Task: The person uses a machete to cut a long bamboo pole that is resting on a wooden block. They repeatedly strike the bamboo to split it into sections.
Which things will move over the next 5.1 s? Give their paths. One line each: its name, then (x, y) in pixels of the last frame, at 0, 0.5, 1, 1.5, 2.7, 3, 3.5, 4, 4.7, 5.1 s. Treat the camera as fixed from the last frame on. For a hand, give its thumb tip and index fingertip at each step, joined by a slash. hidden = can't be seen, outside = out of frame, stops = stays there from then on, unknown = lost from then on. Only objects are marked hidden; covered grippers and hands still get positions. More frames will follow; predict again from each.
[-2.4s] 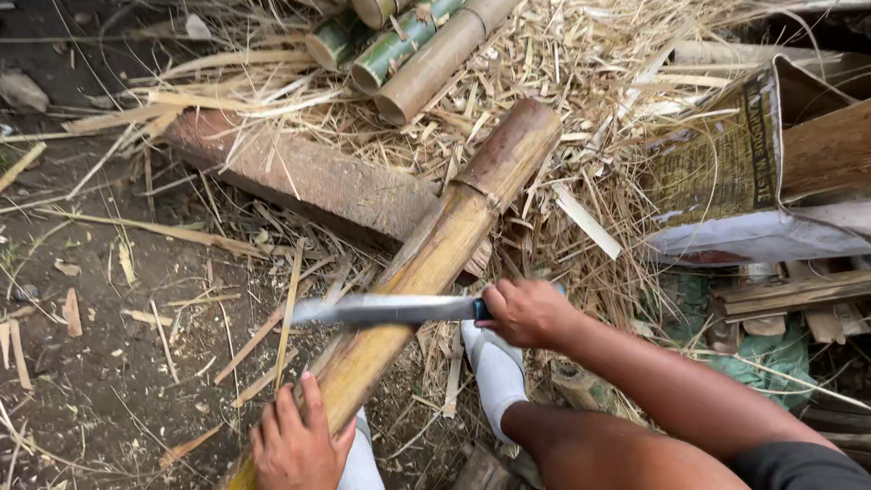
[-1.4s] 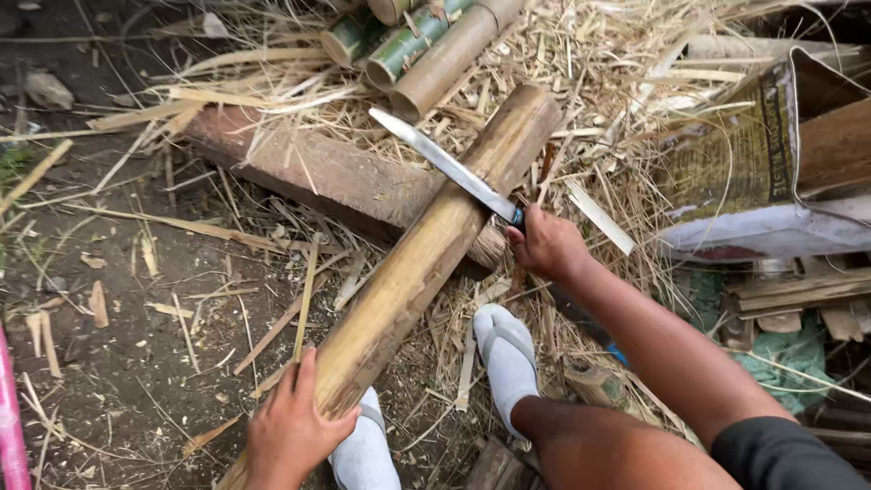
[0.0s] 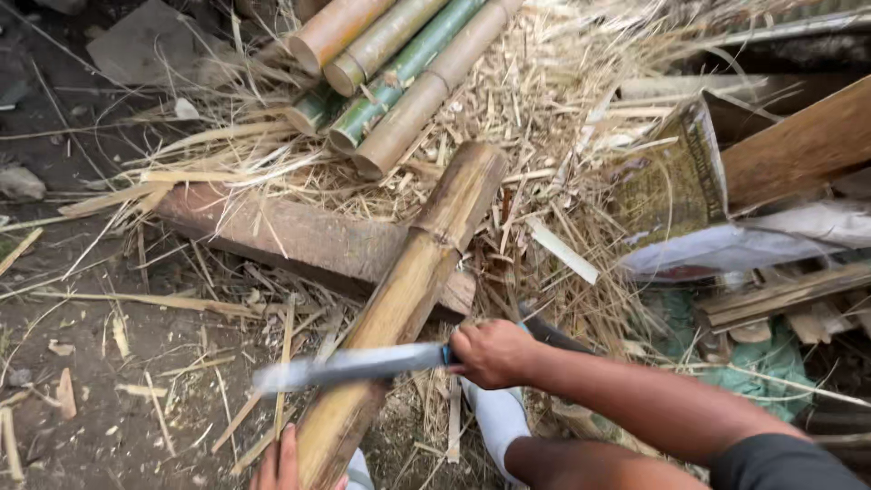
silver machete with dark and blue handle: (388, 361) (409, 258) (513, 137) (457, 202) (402, 342) (436, 245) (404, 307) (413, 288) (404, 354) (416, 324)
left hand: (336, 474)/(286, 419) (339, 470)/(288, 407) (341, 481)/(292, 412) (344, 475)/(291, 419) (350, 455)/(298, 392) (346, 458)/(298, 395) (345, 452)/(296, 389) (346, 453)/(302, 393) (346, 456)/(320, 402) (346, 453)/(319, 393)
right hand: (448, 352)/(473, 335) (469, 295)/(482, 295) (527, 189)/(539, 203) (489, 243)/(508, 247) (458, 341)/(482, 337) (488, 284)/(505, 293) (462, 313)/(487, 313) (469, 302)/(494, 306) (459, 364)/(481, 344) (474, 331)/(500, 328)

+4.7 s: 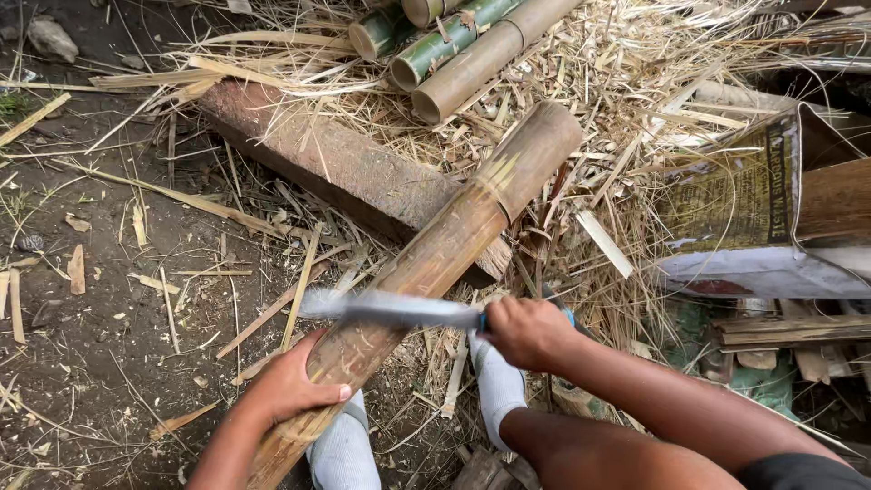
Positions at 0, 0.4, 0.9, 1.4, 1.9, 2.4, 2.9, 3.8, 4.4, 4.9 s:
thick yellow-brown bamboo pole: (403, 289) (402, 296) (406, 293) (408, 293) (394, 294) (384, 301) (382, 308) (387, 312) (386, 317) (366, 322)
silver machete with dark and blue handle: (425, 312) (439, 284) (497, 196) (456, 252) (431, 310) (516, 175) (505, 172) (456, 258) (492, 211) (440, 296)
left hand: (349, 400)/(326, 341) (350, 396)/(327, 332) (356, 404)/(316, 326) (360, 396)/(320, 318) (356, 393)/(323, 315) (349, 396)/(320, 317) (345, 393)/(326, 324) (363, 393)/(330, 324) (357, 390)/(334, 320) (344, 375)/(336, 317)
right hand: (480, 333)/(505, 317) (498, 303)/(524, 306) (529, 253)/(547, 250) (509, 298)/(529, 305) (506, 305)/(522, 308) (544, 248)/(552, 236) (533, 229)/(552, 238) (528, 294)/(543, 298) (532, 265)/(550, 273) (515, 294)/(529, 300)

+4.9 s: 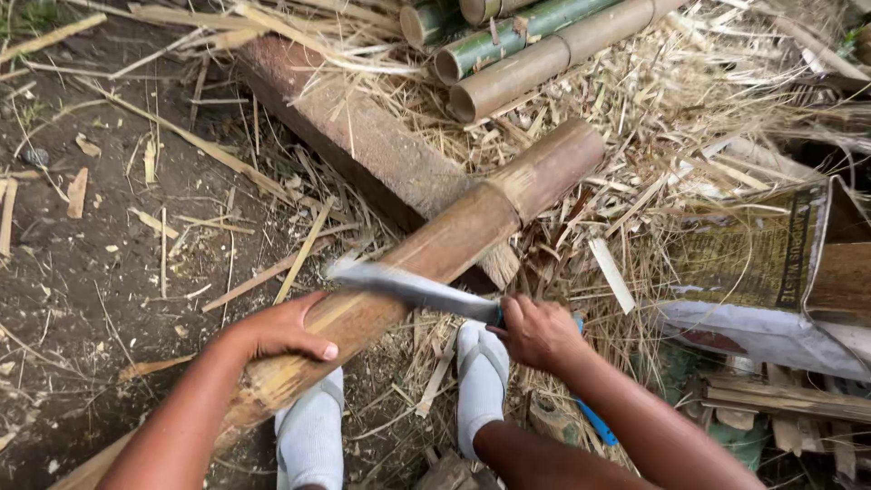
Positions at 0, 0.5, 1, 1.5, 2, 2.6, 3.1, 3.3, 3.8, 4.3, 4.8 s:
thick yellow-brown bamboo pole: (361, 306) (382, 298) (397, 295) (388, 294) (390, 293) (368, 304) (362, 305) (351, 311) (350, 307) (343, 300) (334, 310)
silver machete with dark and blue handle: (438, 294) (521, 217) (470, 252) (492, 221) (429, 320) (561, 158) (505, 204) (493, 211) (570, 156) (505, 201) (529, 178)
left hand: (330, 356)/(331, 296) (350, 379)/(323, 299) (348, 378)/(326, 300) (349, 376)/(325, 300) (348, 375)/(325, 294) (344, 373)/(322, 295) (337, 360)/(323, 289) (329, 359)/(325, 295) (322, 353)/(325, 296) (348, 346)/(324, 272) (351, 345)/(330, 273)
right hand: (514, 305)/(526, 314) (537, 279)/(556, 288) (513, 302)/(531, 309) (533, 269)/(550, 283) (509, 320)/(522, 331) (558, 228)/(569, 244) (530, 262)/(541, 274) (533, 262)/(549, 265) (560, 222)/(571, 233) (520, 245)/(543, 247) (547, 238)/(553, 252)

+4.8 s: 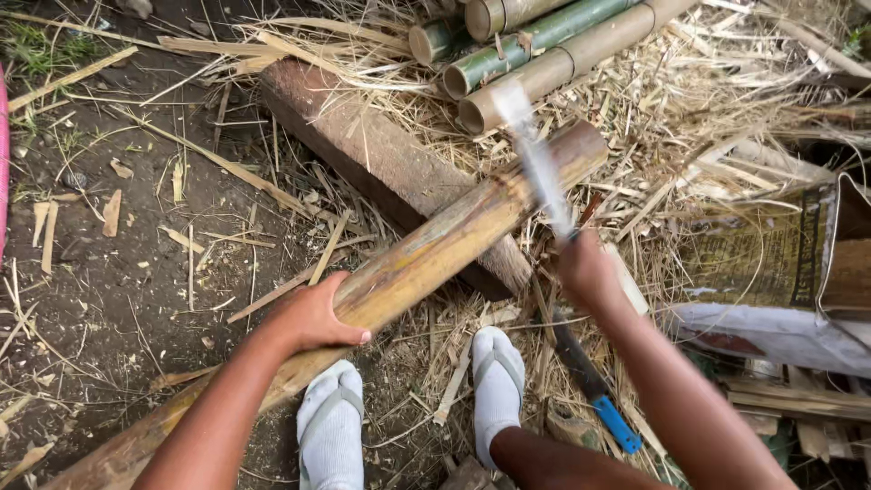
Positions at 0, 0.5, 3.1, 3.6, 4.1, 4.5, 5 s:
thick yellow-brown bamboo pole: (351, 306) (322, 334) hidden outside hidden hidden hidden
silver machete with dark and blue handle: (544, 180) (633, 184) hidden hidden (642, 143) stops
long tan bamboo pole: (572, 57) (572, 57) (572, 57) (572, 57) (572, 57) (598, 38) (656, 47)
left hand: (366, 342)/(347, 271) (373, 348)/(347, 272) outside outside unknown
right hand: (562, 239)/(568, 254) (622, 225)/(638, 241) unknown

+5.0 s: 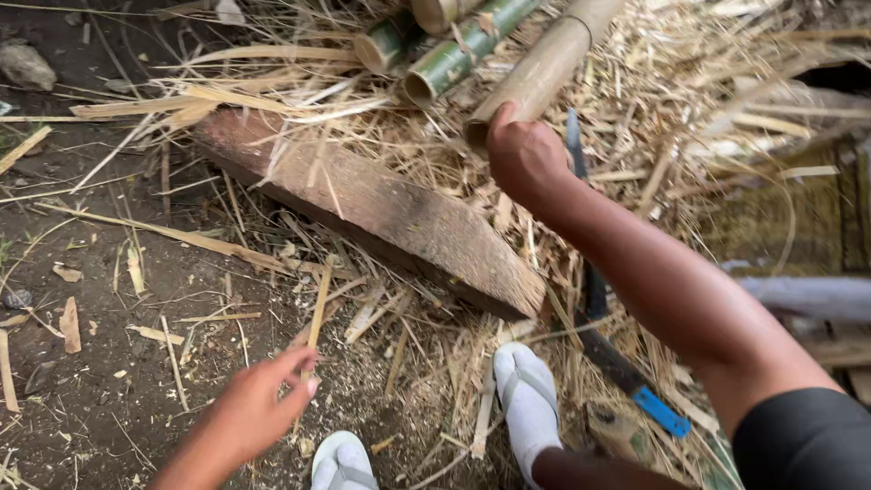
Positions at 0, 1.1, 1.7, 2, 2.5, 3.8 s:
silver machete with dark and blue handle: (581, 177) (606, 212) (451, 403) (456, 313) (489, 250) (465, 302)
long tan bamboo pole: (551, 61) (547, 216) (555, 240) (554, 233) (556, 242) (538, 254)
left hand: (311, 385)/(313, 355) (385, 441)/(375, 412) (442, 464)/(416, 419) (438, 459)/(415, 411) (439, 451)/(419, 406) outside/(386, 422)
right hand: (501, 147)/(511, 108) (614, 276)/(636, 264) (542, 356)/(539, 342) (544, 337)/(548, 327) (548, 327)/(551, 316) (572, 341)/(574, 331)

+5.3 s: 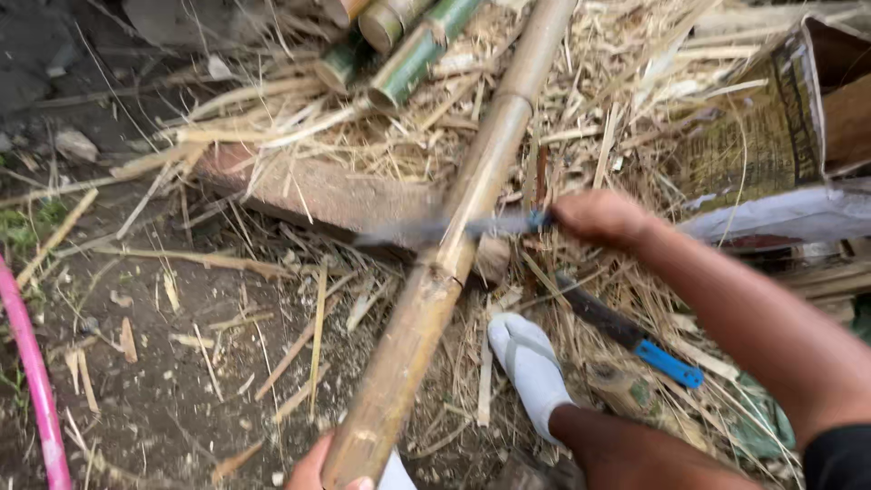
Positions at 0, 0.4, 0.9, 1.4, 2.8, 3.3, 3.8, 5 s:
silver machete with dark and blue handle: (470, 226) (532, 162) (443, 264) (410, 386) (458, 235) (471, 229) (423, 340) (431, 292)
long tan bamboo pole: (460, 231) (467, 230) (473, 233) (475, 226) (477, 216) (481, 208) (473, 214) (470, 212)
left hand: (370, 476)/(358, 419) (384, 475)/(372, 415) (420, 451)/(374, 391) (421, 444)/(383, 390) (435, 422)/(389, 362) (436, 420)/(399, 366) (422, 410)/(407, 364) (432, 424)/(380, 365)
right hand: (595, 181)/(606, 167) (591, 208)/(609, 204) (509, 320)/(533, 312) (516, 330)/(532, 322) (513, 290)/(539, 281) (526, 265)/(556, 269) (508, 319)/(534, 312) (501, 305)/(524, 296)

